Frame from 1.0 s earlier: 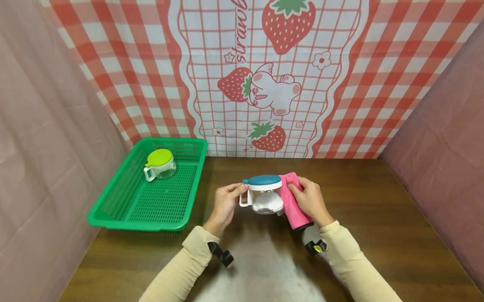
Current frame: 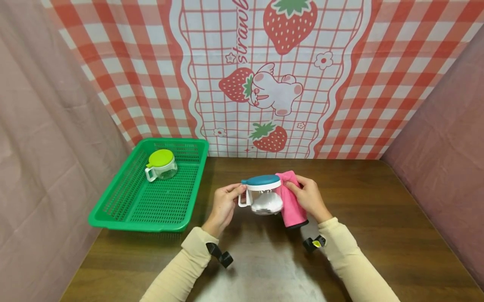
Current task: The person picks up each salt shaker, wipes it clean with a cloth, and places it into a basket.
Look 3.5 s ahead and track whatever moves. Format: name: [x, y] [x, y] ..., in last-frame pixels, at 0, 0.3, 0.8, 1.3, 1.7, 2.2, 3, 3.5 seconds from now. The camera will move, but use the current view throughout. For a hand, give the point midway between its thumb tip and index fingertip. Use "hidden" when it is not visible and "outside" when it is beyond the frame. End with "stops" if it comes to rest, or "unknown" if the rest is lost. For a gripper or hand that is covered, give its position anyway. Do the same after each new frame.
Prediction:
pink cloth: [292, 200] [293, 199] [292, 202] [291, 203] [292, 202] [291, 207] [284, 220] [291, 206]
right hand: [289, 182] [294, 180] [289, 183] [289, 185] [290, 184] [284, 182] [279, 188] [286, 183]

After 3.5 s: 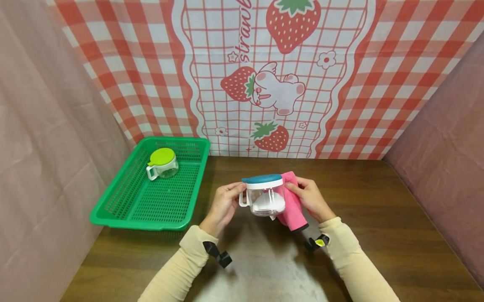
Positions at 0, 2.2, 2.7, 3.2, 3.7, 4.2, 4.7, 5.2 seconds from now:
pink cloth: [292, 206] [281, 224] [292, 210] [294, 205] [295, 205] [295, 205] [294, 205] [289, 205]
right hand: [288, 183] [277, 191] [285, 187] [292, 185] [293, 185] [294, 185] [293, 186] [287, 187]

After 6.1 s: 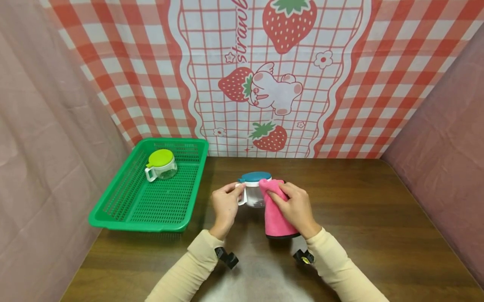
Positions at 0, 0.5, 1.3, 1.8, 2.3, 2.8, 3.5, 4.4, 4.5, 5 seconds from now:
clear salt shaker with blue lid: [257, 190] [257, 189] [256, 190] [254, 188] [256, 185] [258, 187] [260, 190] [265, 197] [265, 198] [269, 205]
pink cloth: [278, 210] [272, 211] [265, 219] [272, 223] [274, 217] [280, 210] [290, 205] [294, 204] stops
right hand: [275, 192] [270, 191] [260, 202] [268, 205] [273, 195] [279, 188] [288, 185] [292, 184] [292, 184] [287, 186]

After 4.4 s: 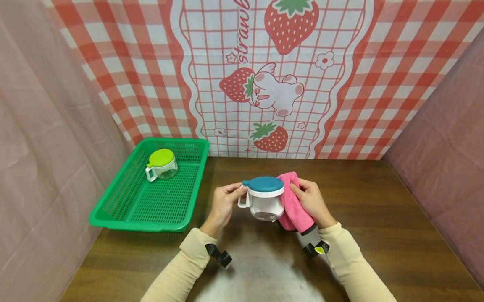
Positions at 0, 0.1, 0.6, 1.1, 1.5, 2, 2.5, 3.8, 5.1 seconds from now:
clear salt shaker with blue lid: [265, 198] [266, 199] [270, 205] [273, 208] [272, 207] [269, 204] [266, 199] [263, 197] [264, 202]
pink cloth: [294, 205] [294, 204] [295, 207] [295, 218] [295, 220] [293, 215] [293, 210] [299, 195] [295, 193]
right hand: [293, 185] [292, 184] [288, 187] [279, 191] [279, 195] [282, 191] [286, 188] [295, 177] [288, 186]

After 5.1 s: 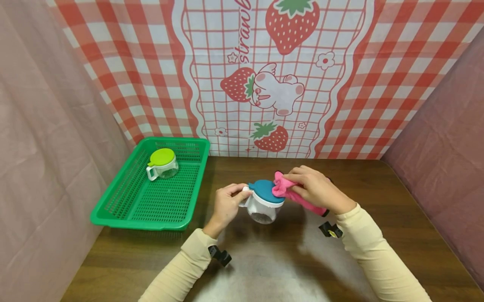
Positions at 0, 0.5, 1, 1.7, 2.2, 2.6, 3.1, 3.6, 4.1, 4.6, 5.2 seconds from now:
clear salt shaker with blue lid: [265, 201] [265, 202] [265, 203] [267, 206] [269, 209] [270, 210] [270, 209] [266, 205] stops
pink cloth: [295, 192] [295, 194] [294, 195] [287, 194] [284, 193] [283, 192] [289, 192] [294, 195] [295, 197] [296, 198] [294, 200]
left hand: [255, 189] [257, 189] [258, 190] [259, 192] [262, 194] [262, 195] [263, 195] [259, 192] stops
right hand: [288, 185] [287, 186] [284, 188] [276, 187] [273, 185] [274, 183] [278, 181] [285, 184] [286, 185] [287, 188] [284, 191]

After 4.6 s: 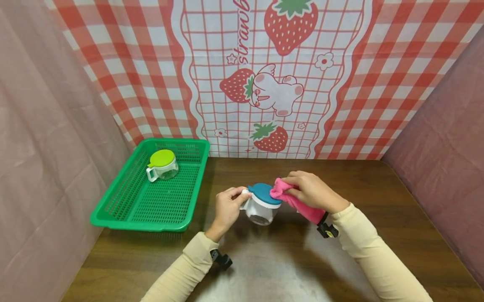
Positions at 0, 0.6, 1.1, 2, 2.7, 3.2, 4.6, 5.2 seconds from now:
clear salt shaker with blue lid: [262, 204] [262, 205] [263, 206] [267, 212] [271, 216] [272, 216] [261, 208] [262, 208]
pink cloth: [296, 199] [293, 201] [291, 201] [286, 201] [290, 201] [295, 202] [297, 209] [294, 209]
left hand: [255, 191] [256, 192] [257, 193] [261, 197] [265, 200] [266, 200] [256, 193] [258, 194]
right hand: [286, 188] [284, 191] [282, 194] [276, 190] [280, 188] [285, 188] [286, 195] [283, 198]

